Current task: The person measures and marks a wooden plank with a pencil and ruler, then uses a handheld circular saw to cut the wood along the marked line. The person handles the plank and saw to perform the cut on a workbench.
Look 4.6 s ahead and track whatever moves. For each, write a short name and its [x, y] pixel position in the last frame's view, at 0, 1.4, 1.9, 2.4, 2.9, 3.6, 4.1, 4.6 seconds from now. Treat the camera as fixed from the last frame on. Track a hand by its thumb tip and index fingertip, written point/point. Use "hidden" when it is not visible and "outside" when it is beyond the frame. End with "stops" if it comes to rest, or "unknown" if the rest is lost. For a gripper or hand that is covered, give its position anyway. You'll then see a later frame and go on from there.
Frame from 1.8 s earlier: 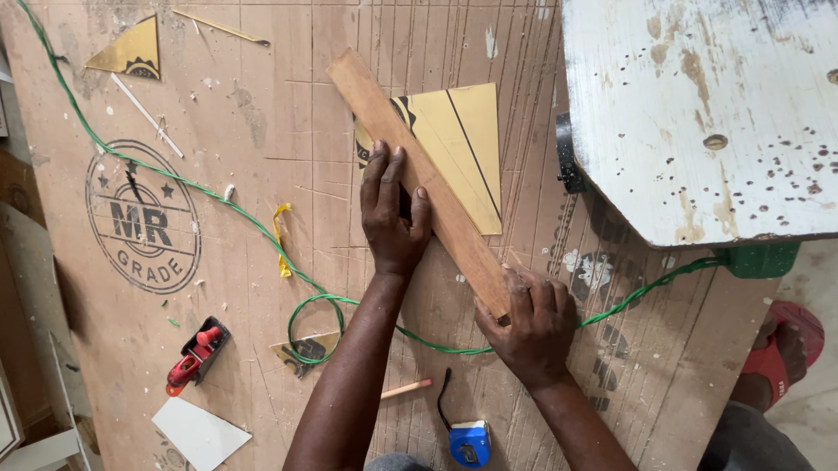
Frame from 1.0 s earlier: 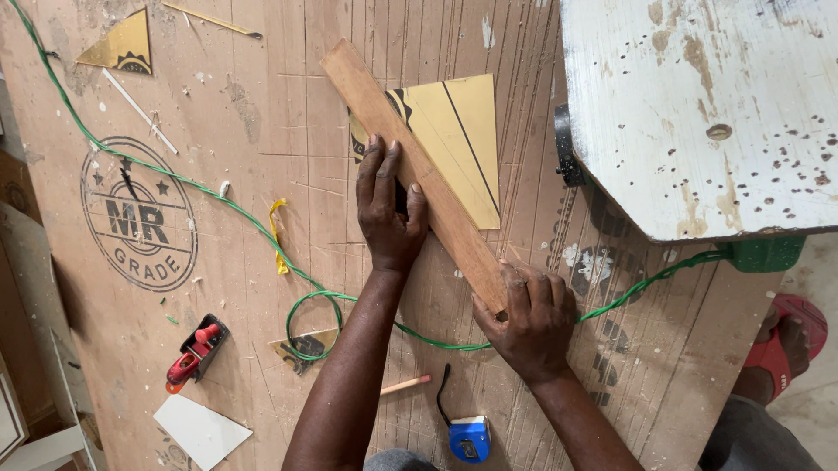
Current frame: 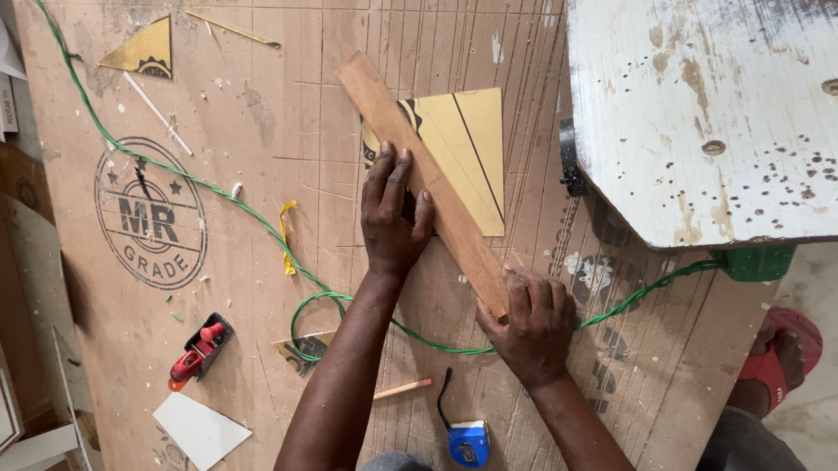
wooden straightedge strip: [427, 184] [424, 181] [425, 183] [427, 181] [429, 180] [439, 180] [443, 170] [448, 170]
left hand: [420, 193]/[404, 152] [442, 212]/[404, 149] [445, 215]/[405, 150] [453, 228]/[408, 148] [453, 228]/[408, 148] [464, 220]/[409, 135] [465, 209]/[415, 132] [466, 206]/[421, 131]
right hand: [484, 300]/[510, 269] [483, 300]/[509, 269] [485, 302]/[511, 270] [488, 300]/[513, 268] [489, 300]/[514, 267] [509, 309]/[536, 286] outside/[779, 233] [806, 140]/[781, 129]

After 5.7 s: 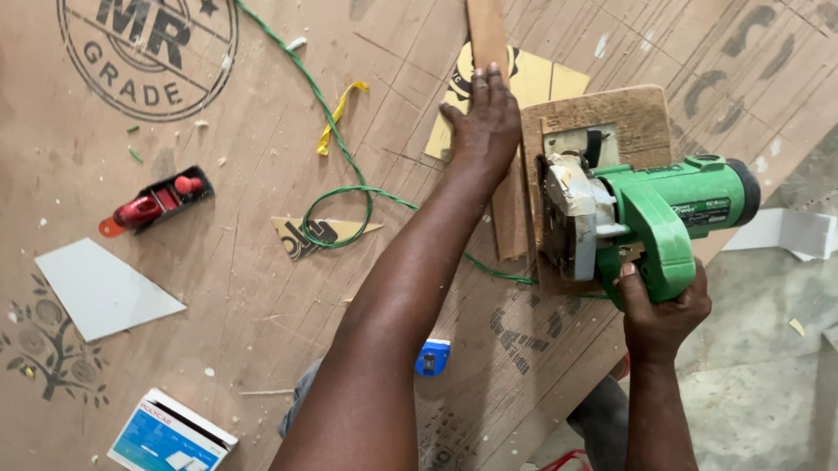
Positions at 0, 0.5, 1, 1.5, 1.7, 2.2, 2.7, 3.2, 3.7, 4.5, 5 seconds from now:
wooden straightedge strip: [499, 111] [500, 99] stops
green circular saw: [628, 199] [617, 202] [618, 199] [615, 198] [617, 195] [614, 200] [616, 195] [615, 192] [612, 190] [612, 186] [619, 182]
left hand: [487, 126]/[502, 88] [493, 118]/[508, 79] [502, 110]/[517, 70] [500, 108]/[509, 72] [500, 109]/[511, 70] [503, 112]/[512, 76] [500, 112]/[513, 74] [499, 111]/[512, 72] [498, 113]/[511, 74] [498, 110]/[511, 71] [493, 115]/[508, 74]
right hand: [632, 265]/[655, 254] [619, 276]/[649, 260] [624, 258]/[630, 244] [615, 261]/[624, 253] [617, 260]/[625, 252] [616, 259]/[623, 255] [619, 254]/[627, 247] [619, 250]/[628, 239] [615, 247]/[624, 236] [614, 244]/[621, 238] [612, 240]/[620, 235]

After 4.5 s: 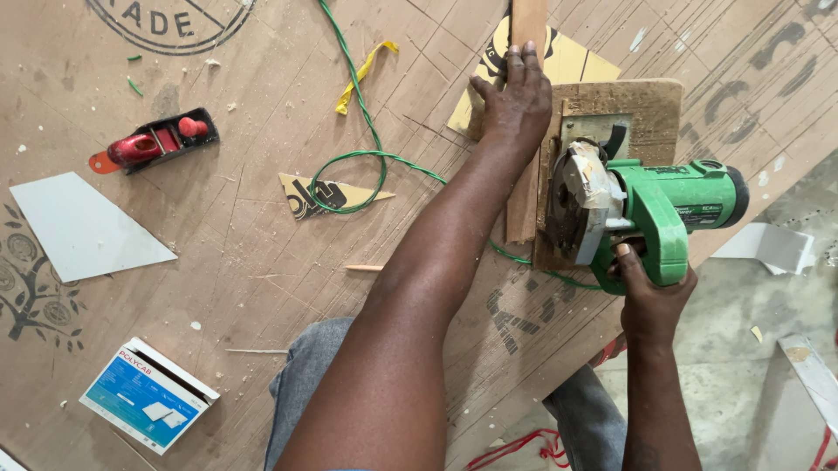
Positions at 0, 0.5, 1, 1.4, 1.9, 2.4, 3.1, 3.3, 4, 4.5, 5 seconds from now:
wooden straightedge strip: [525, 86] [529, 92] [539, 116] [540, 114] [541, 112] [542, 113] [540, 112] [536, 111] [535, 107] [531, 101] [525, 97]
green circular saw: [631, 191] [634, 188] [641, 180] [641, 178] [644, 171] [643, 161] [645, 144] [645, 133] [650, 96] [654, 57] [652, 18]
left hand: [519, 103]/[537, 65] [514, 107]/[535, 68] [526, 152]/[540, 70] [525, 154]/[540, 71] [526, 153]/[542, 72] [525, 155]/[542, 70] [522, 147]/[540, 70] [517, 128]/[537, 70] [514, 121]/[536, 67] [512, 138]/[535, 67] [512, 141]/[532, 64]
right hand: [620, 248]/[627, 243] [618, 244]/[626, 241] [620, 239]/[633, 228] [617, 234]/[629, 227] [622, 227]/[636, 216] [621, 220]/[636, 207] [623, 201]/[638, 188] [621, 192]/[632, 184] [625, 150]/[639, 140] [626, 112]/[640, 105] [631, 65]/[643, 54]

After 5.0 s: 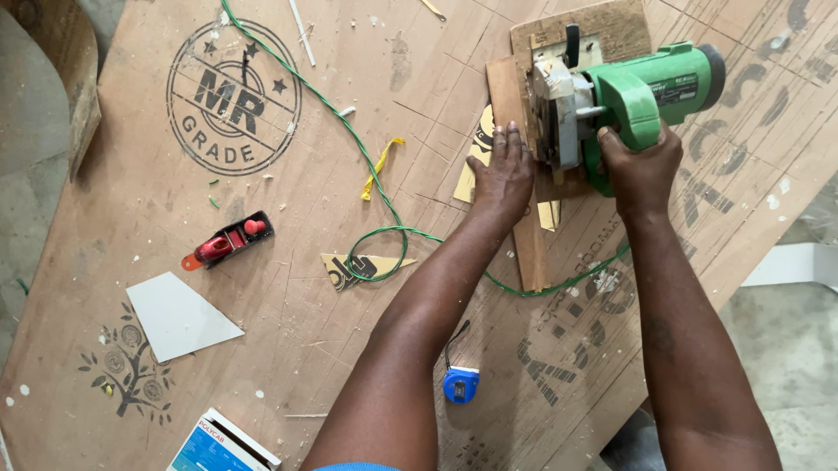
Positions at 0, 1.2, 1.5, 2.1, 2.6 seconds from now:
wooden straightedge strip: [519, 174] [526, 198] [509, 258] [489, 302] [489, 302]
green circular saw: [611, 94] [787, 180] [794, 206] [769, 194] [780, 193]
gold laminate sheet with marked lines: [478, 152] [478, 152] [478, 152] [543, 183] [523, 185]
left hand: [520, 210]/[523, 143] [530, 233]/[538, 174] [511, 283]/[515, 230] [518, 227]/[549, 136] [511, 168]/[515, 135]
right hand: [605, 133]/[613, 122] [804, 260]/[801, 260] [763, 279]/[757, 267] [737, 263]/[731, 248] [741, 273]/[734, 259]

